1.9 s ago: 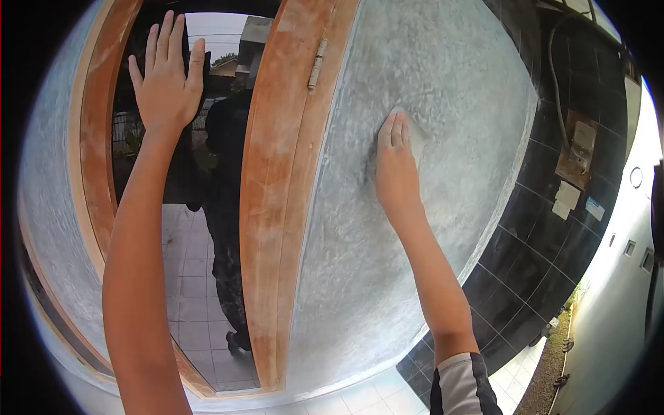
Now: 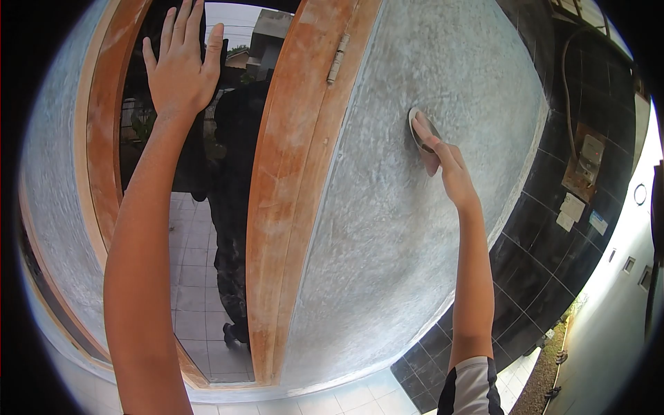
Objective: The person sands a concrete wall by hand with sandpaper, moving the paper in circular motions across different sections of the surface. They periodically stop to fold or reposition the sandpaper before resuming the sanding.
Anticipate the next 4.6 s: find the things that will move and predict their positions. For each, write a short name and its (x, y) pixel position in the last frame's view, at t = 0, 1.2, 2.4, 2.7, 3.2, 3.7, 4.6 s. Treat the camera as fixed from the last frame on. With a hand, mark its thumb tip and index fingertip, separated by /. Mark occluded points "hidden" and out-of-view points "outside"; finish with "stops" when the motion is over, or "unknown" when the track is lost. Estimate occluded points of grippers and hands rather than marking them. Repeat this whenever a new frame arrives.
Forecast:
folded gray sandpaper: (423, 138) (422, 135) (414, 141) (416, 133) (420, 119) (429, 112) (407, 106)
right hand: (431, 139)/(416, 123) (423, 145)/(431, 113) (407, 157)/(418, 123) unknown

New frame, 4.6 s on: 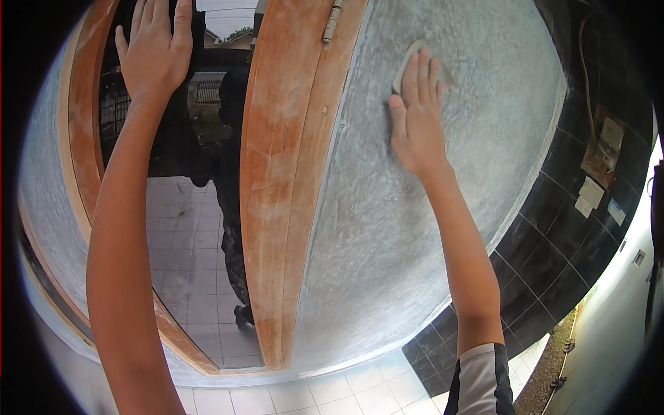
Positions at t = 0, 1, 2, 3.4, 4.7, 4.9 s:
folded gray sandpaper: (420, 68) (433, 57) (408, 114) (429, 99) (420, 63) (424, 86)
left hand: outside outside (190, 1)/outside (432, 133)/(438, 93) (407, 97)/(434, 57) (421, 99)/(436, 65)
right hand: (401, 89)/(428, 55) (390, 68)/(429, 44) (372, 147)/(403, 103) (434, 176)/(434, 150) unknown

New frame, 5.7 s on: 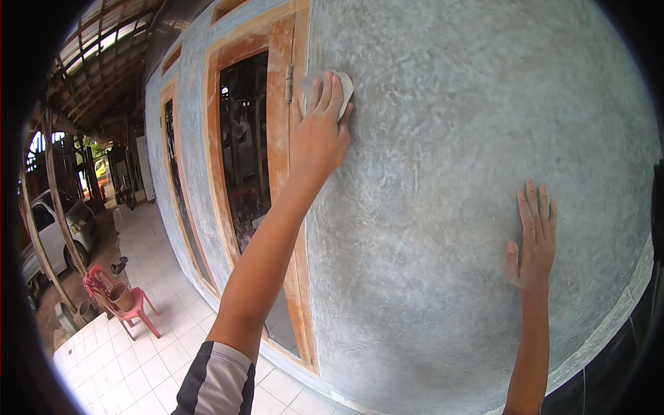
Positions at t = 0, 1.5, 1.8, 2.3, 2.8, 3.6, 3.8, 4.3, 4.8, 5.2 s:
folded gray sandpaper: (329, 93) (341, 58) (373, 65) (397, 74) (399, 62) (391, 59) (389, 59) (392, 66) (369, 62) (391, 76)
left hand: (346, 108)/(336, 77) (370, 67)/(350, 42) (403, 76)/(385, 48) (422, 88)/(406, 55) (422, 79)/(405, 46) unknown
right hand: (511, 236)/(520, 192) (518, 231)/(532, 191) (521, 221)/(533, 186) unknown

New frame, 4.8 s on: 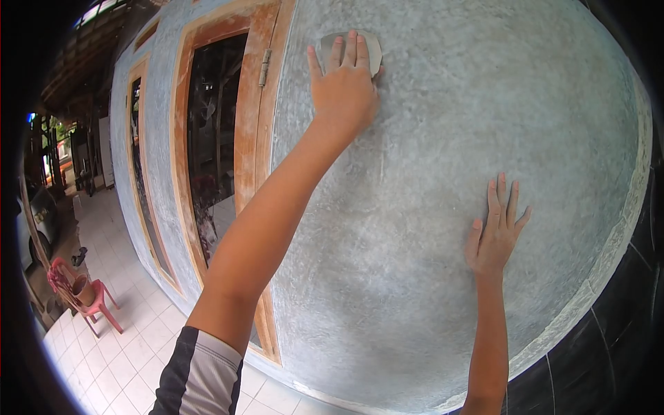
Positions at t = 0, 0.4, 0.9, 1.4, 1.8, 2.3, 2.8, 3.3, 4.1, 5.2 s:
folded gray sandpaper: (350, 54) (369, 69) (376, 73) (387, 71) (394, 82) (397, 68) (379, 36) (381, 31) (357, 65) (294, 346)
left hand: (381, 75)/(370, 41) (385, 82)/(375, 48) (393, 84)/(386, 49) (404, 86)/(399, 50) (403, 97)/(405, 59) (406, 85)/(402, 46) (394, 60)/(385, 32) (397, 48)/(378, 18) (374, 82)/(367, 44) (281, 343)/(279, 332)

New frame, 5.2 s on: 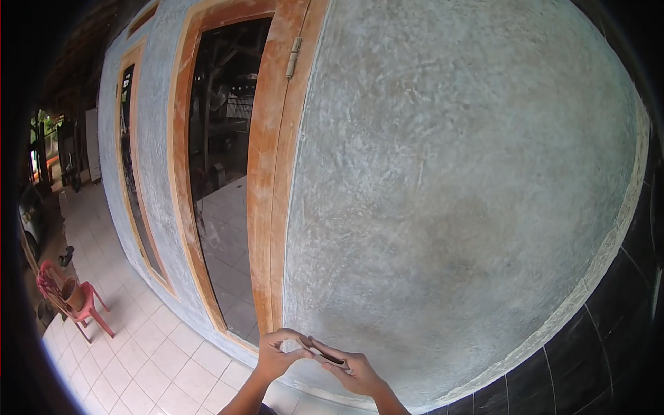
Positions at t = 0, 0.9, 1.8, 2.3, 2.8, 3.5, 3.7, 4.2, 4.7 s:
folded gray sandpaper: (324, 355) (380, 186) (514, 152) (547, 124) (560, 84) (551, 80) (558, 85) (536, 84) (558, 87)
left hand: (310, 353)/(306, 341) (275, 285)/(263, 249) (284, 281)/(263, 248) (280, 246)/(252, 218) (341, 38)/(322, 4) (348, 32)/(323, 3) (346, 32)/(320, 3) (345, 33)/(315, 8) unknown
right hand: (326, 368)/(318, 341) (369, 214)/(382, 175) (494, 186)/(516, 147) (537, 145)/(550, 110) (535, 95)/(551, 70) (534, 96)/(545, 74) (538, 99)/(550, 72) (535, 111)/(544, 80) (544, 109)/(553, 75)

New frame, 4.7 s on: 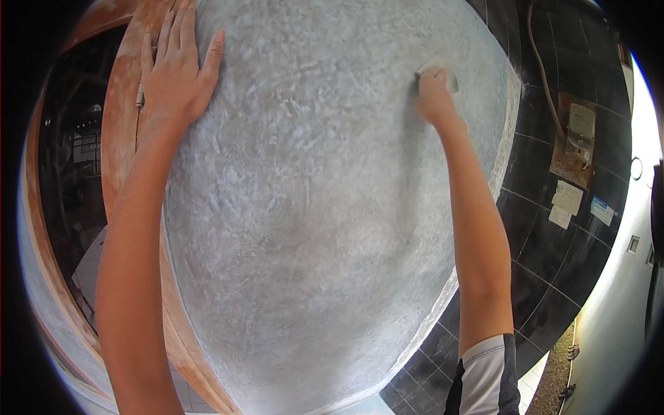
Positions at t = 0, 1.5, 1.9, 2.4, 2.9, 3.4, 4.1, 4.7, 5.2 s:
folded gray sandpaper: (438, 77) (436, 77) (430, 84) (341, 306) (412, 197) (414, 84) (381, 1) hidden hidden
right hand: (421, 97)/(433, 66) (415, 96)/(432, 67) (410, 105)/(424, 76) (376, 326)/(347, 315) (422, 226)/(422, 218) (460, 204)/(472, 185) (457, 209)/(470, 189) (450, 212)/(466, 191) (451, 209)/(466, 188)

